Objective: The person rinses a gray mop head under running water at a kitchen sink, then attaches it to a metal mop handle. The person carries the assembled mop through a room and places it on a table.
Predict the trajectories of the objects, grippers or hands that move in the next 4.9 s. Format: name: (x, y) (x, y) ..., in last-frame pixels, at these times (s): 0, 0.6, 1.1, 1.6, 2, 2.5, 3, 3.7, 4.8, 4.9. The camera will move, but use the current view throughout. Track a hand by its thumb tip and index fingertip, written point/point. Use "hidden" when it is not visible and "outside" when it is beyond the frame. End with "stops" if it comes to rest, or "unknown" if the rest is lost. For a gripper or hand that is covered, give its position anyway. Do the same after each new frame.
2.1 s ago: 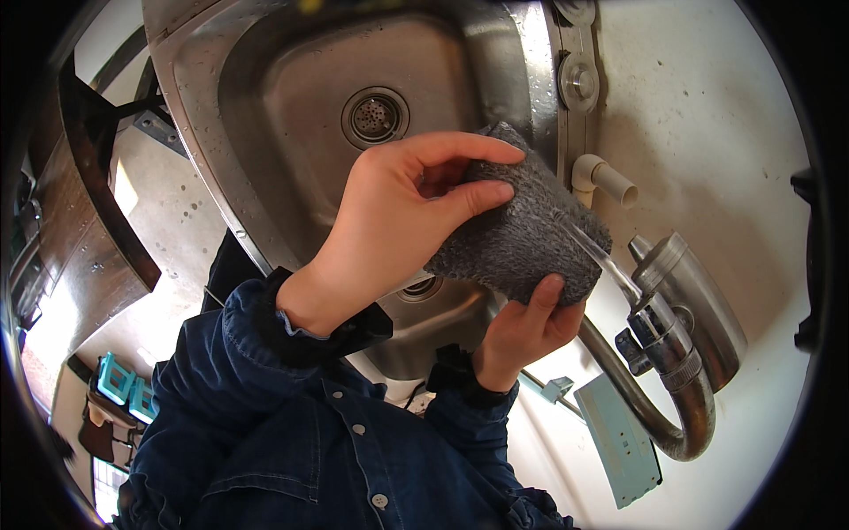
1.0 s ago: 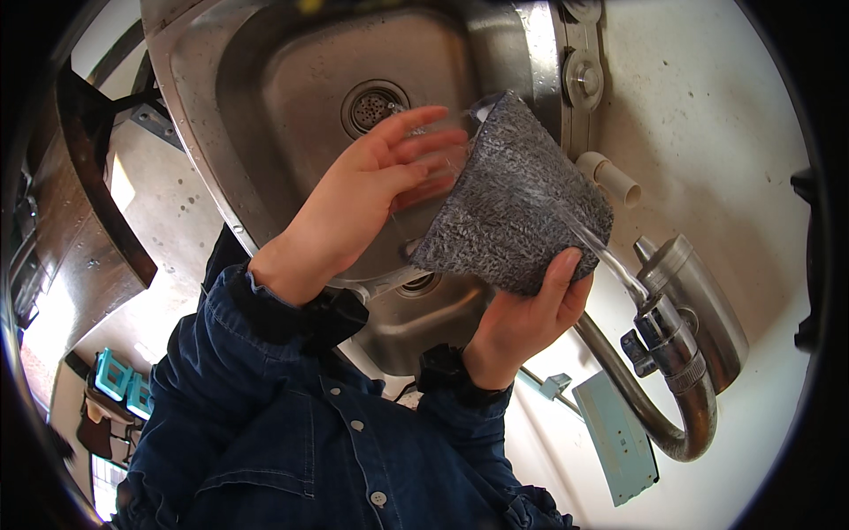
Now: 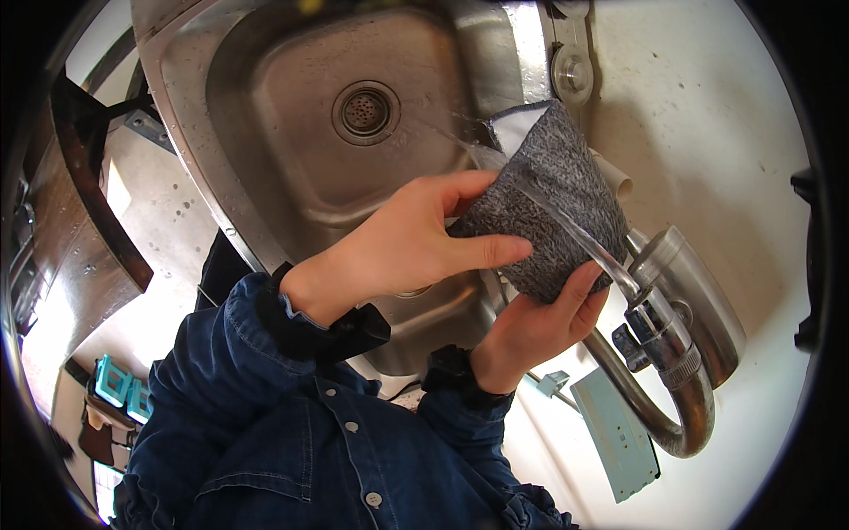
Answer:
gray mop pad with white backing: (550, 201) (473, 151) (444, 144) (488, 156) (495, 153) (482, 178) (449, 168) (450, 168) (465, 206) (478, 205)
left hand: (516, 231)/(523, 193) (445, 165)/(466, 109) (403, 171)/(422, 76) (420, 211)/(456, 83) (474, 195)/(499, 105) (411, 103)/(488, 132) (468, 194)/(475, 145) (446, 176)/(458, 131) (463, 260)/(484, 229) (474, 262)/(494, 228)
right hand: (586, 268)/(587, 245) (506, 219)/(535, 188) (519, 208)/(557, 159) (557, 231)/(598, 180) (498, 229)/(520, 204) (527, 219)/(517, 210) (528, 165)/(496, 151) (509, 189)/(525, 164) (477, 190)/(495, 149) (490, 181)/(509, 147)

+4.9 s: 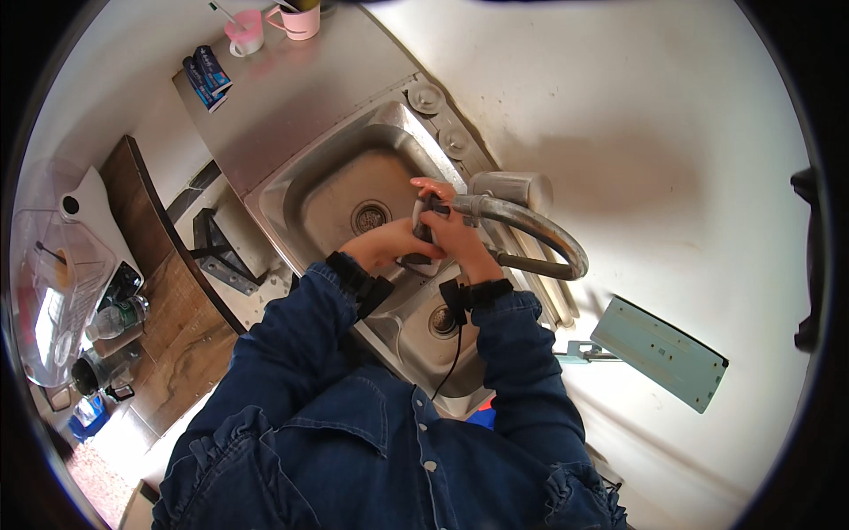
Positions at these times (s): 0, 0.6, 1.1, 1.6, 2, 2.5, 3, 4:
gray mop pad with white backing: (424, 228) (417, 216) (420, 229) (424, 211) (441, 259) (442, 262) (417, 266) (229, 266)
left hand: (439, 258)/(447, 240) (432, 249)/(429, 232) (431, 245)/(422, 224) (433, 209)/(433, 215) (447, 252)/(455, 264) (449, 286)/(439, 272) (420, 280)/(408, 271) (252, 287)/(218, 250)
right hand: (420, 213)/(420, 195) (406, 205)/(421, 205) (423, 199)/(427, 207) (449, 249)/(457, 234) (460, 229)/(461, 204) (425, 252)/(437, 251) (419, 241)/(419, 251) (450, 258)/(440, 260)

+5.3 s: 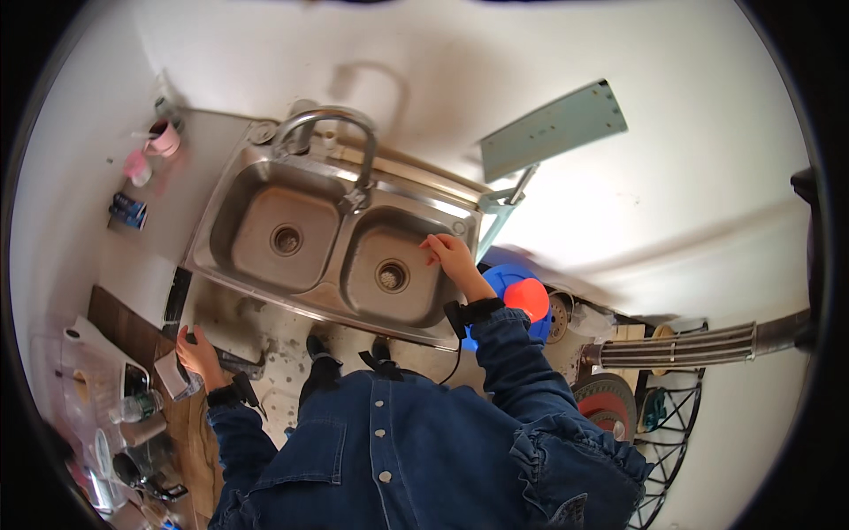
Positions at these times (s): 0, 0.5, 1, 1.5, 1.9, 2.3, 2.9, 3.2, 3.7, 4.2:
pale green flat mop with metal handle: (552, 131) (535, 123) (536, 130) (326, 136) (186, 244) (180, 318) (287, 275) (300, 264) (274, 230) (275, 221)
left hand: (197, 326)/(185, 326) (299, 291)/(290, 279) (338, 283)/(330, 266) (339, 297)/(330, 280) (287, 311)/(277, 285) (246, 310)/(254, 300) (298, 272)/(306, 271) (294, 270)/(272, 255) (347, 209)/(356, 198) (340, 233)/(329, 210)
right hand: (429, 238)/(424, 243) (472, 231)/(478, 218) (477, 262)/(483, 255) (449, 312)/(462, 300) (410, 335)/(418, 323) (407, 349)/(408, 334) (480, 339)/(495, 336) (473, 323)/(489, 320) (456, 326)/(478, 323) (455, 335)/(478, 333)

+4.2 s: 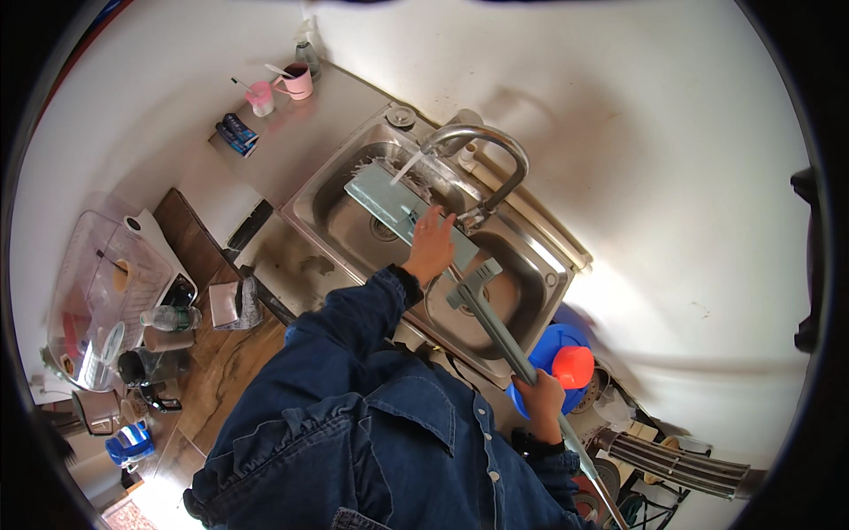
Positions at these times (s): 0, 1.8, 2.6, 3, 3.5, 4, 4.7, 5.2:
pale green flat mop with metal handle: (405, 212) (413, 222) (394, 205) (394, 209) (395, 211) (386, 166) (367, 115) (405, 90)
left hand: (449, 243)/(447, 218) (443, 256)/(441, 260) (454, 237)/(463, 226) (473, 237)/(480, 229) (413, 237)/(402, 234) (423, 223)/(422, 208) (416, 183)/(410, 168) (457, 197)/(451, 174)
right hand: (515, 377)/(533, 382) (504, 390)/(522, 394) (481, 367)/(495, 368) (482, 365)/(496, 368) (492, 366)/(505, 366) (480, 359)/(491, 354) (476, 346)/(480, 340) (479, 350)/(488, 335)

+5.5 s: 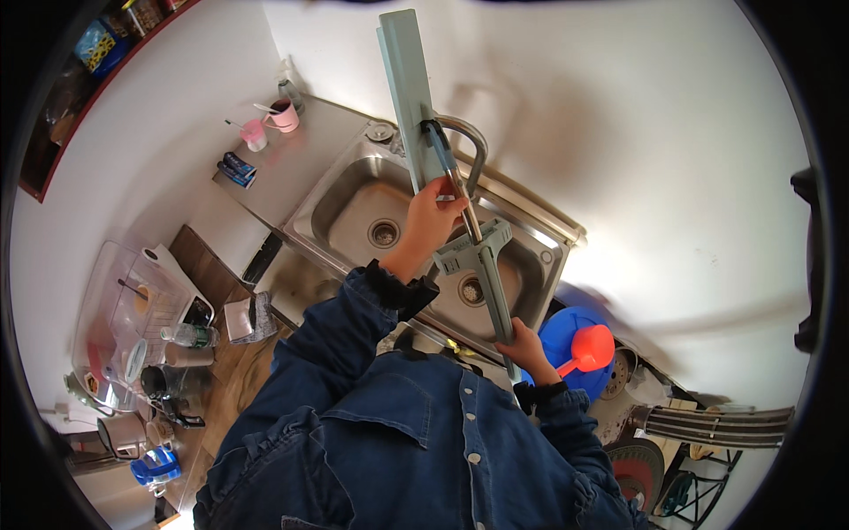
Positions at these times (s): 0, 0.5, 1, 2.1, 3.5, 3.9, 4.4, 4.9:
pale green flat mop with metal handle: (414, 109) (536, 134) (624, 175) (666, 259) (683, 229) (664, 188) (659, 167) (669, 177)
left hand: (465, 201)/(461, 185) (550, 228)/(544, 209) (591, 263)/(590, 239) (603, 218)/(603, 240) (695, 208)/(701, 192) (628, 188)/(632, 165) (565, 182)/(569, 173) (460, 180)/(517, 162)
right hand: (497, 344)/(508, 329) (552, 309)/(570, 288) (595, 233)/(604, 217) (618, 282)/(626, 271) (650, 280)/(667, 268) (655, 235)/(657, 227) (655, 207)/(658, 203) (644, 232)/(659, 221)

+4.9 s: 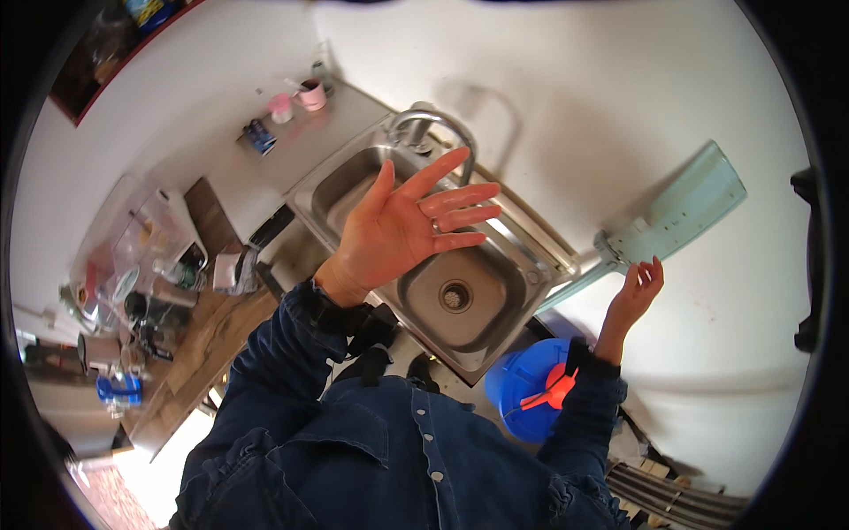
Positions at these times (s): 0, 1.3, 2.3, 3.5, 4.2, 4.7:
gray mop pad with white backing: hidden (236, 254) (429, 385) (665, 426) (545, 396) (515, 304)
left hand: (389, 154)/(465, 150) (244, 248)/(245, 246) (310, 292)/(337, 247) (390, 313)/(397, 266) (416, 287)/(429, 283) (482, 279)/(486, 245)
right hand: (635, 268)/(654, 259) (469, 367)/(477, 352) (511, 360)/(507, 337) (728, 315)/(736, 285) (600, 305)/(595, 291) (545, 375)/(538, 367)

